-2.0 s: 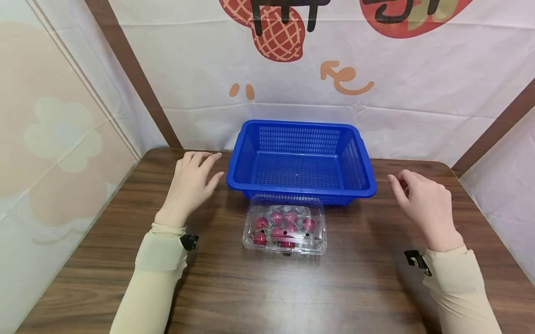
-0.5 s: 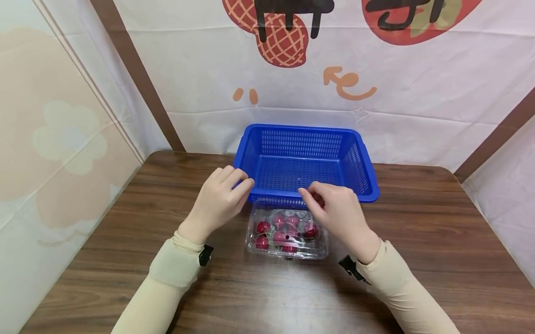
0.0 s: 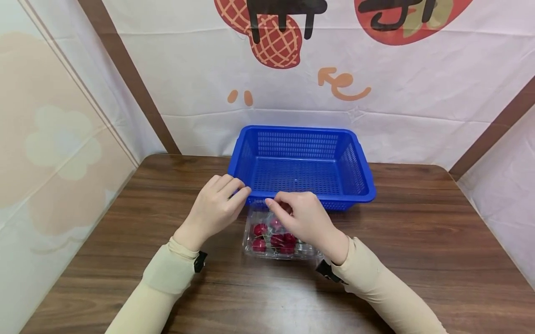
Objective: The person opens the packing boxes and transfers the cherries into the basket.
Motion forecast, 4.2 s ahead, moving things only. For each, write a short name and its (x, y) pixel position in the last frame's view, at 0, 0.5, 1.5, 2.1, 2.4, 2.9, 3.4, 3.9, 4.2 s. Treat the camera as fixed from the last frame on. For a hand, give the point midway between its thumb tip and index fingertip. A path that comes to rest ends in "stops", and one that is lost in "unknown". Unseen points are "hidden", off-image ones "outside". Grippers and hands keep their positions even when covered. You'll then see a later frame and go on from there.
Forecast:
left hand: (236, 190) (231, 202) (229, 236) (231, 247) (232, 249) (232, 249) (229, 248) (236, 247) (236, 248)
right hand: (261, 209) (238, 224) (212, 260) (213, 266) (215, 263) (217, 261) (229, 258) (236, 257) (237, 257)

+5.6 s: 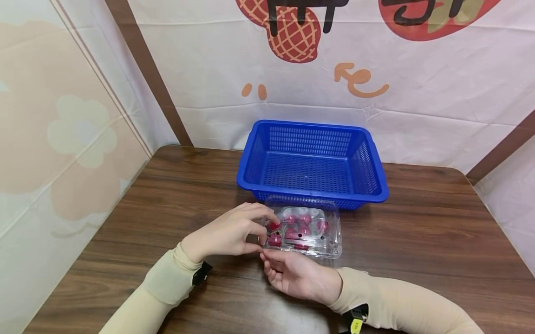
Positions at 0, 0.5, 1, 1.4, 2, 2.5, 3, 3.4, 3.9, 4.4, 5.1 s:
left hand: (251, 247) (251, 247) (251, 245) (251, 246) (251, 243) (257, 237) (253, 241) (254, 245) (257, 244) (255, 244) (278, 243)
right hand: (251, 250) (252, 250) (253, 250) (253, 249) (254, 250) (253, 249) (253, 251) (261, 256) (278, 268) (301, 274) (333, 258)

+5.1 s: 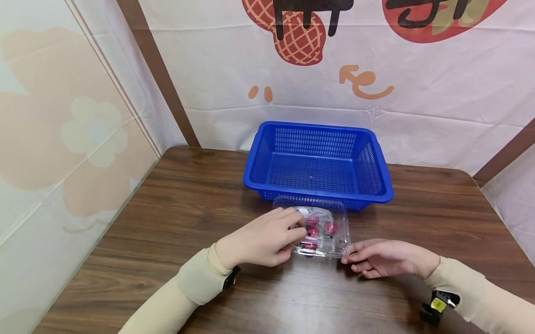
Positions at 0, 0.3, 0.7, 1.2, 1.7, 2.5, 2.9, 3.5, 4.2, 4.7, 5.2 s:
left hand: (284, 240) (298, 245) (316, 250) (337, 253) (339, 245) (340, 240) (342, 241) (340, 242) (339, 246) (333, 252) (338, 247)

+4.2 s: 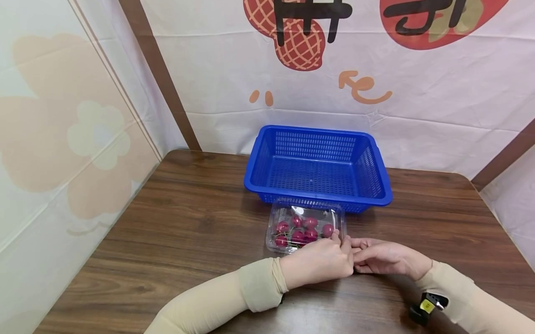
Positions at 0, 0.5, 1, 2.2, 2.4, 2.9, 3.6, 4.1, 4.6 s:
clear plastic clamshell box: (306, 230) (306, 229) (306, 228) (306, 229) (306, 229) (308, 231) (312, 235) (310, 244) (309, 247)
red cherry: hidden hidden hidden hidden hidden hidden (316, 256) (325, 269) (338, 272)
left hand: (339, 248) (333, 255) (338, 249) (331, 244) (327, 243) (311, 227) (306, 209) (295, 199) (279, 196)
right hand: (336, 252) (334, 254) (336, 256) (334, 252) (335, 252) (338, 252) (343, 253) (347, 251) (352, 245)

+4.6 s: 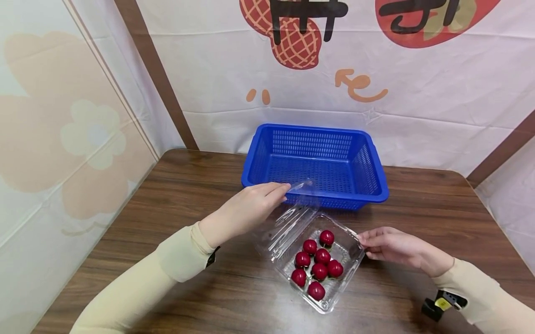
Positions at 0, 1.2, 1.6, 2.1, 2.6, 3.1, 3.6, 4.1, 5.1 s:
clear plastic clamshell box: (306, 244) (300, 246) (300, 246) (300, 245) (297, 245) (298, 241) (294, 242) (297, 242) (299, 242)
red cherry: (335, 269) (349, 262) (348, 258) (347, 253) (343, 250) (341, 244) (338, 245) (338, 241) (339, 240)
left hand: (276, 194) (253, 201) (247, 205) (243, 211) (238, 212) (238, 215) (235, 216) (237, 220) (239, 220)
right hand: (348, 242) (351, 230) (349, 225) (347, 219) (342, 216) (339, 211) (341, 220) stops

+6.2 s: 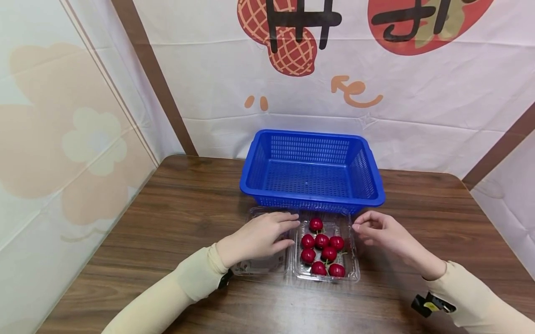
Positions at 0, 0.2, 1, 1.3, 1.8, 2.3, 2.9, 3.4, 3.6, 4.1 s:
red cherry: (337, 243) (337, 243) (337, 243) (337, 243) (333, 243) (331, 241) (331, 238) (329, 230) (326, 224) (318, 214)
right hand: (343, 226) (341, 226) (324, 237) (323, 242) (321, 240) (319, 239) (319, 238) (315, 230) (311, 224) (301, 215)

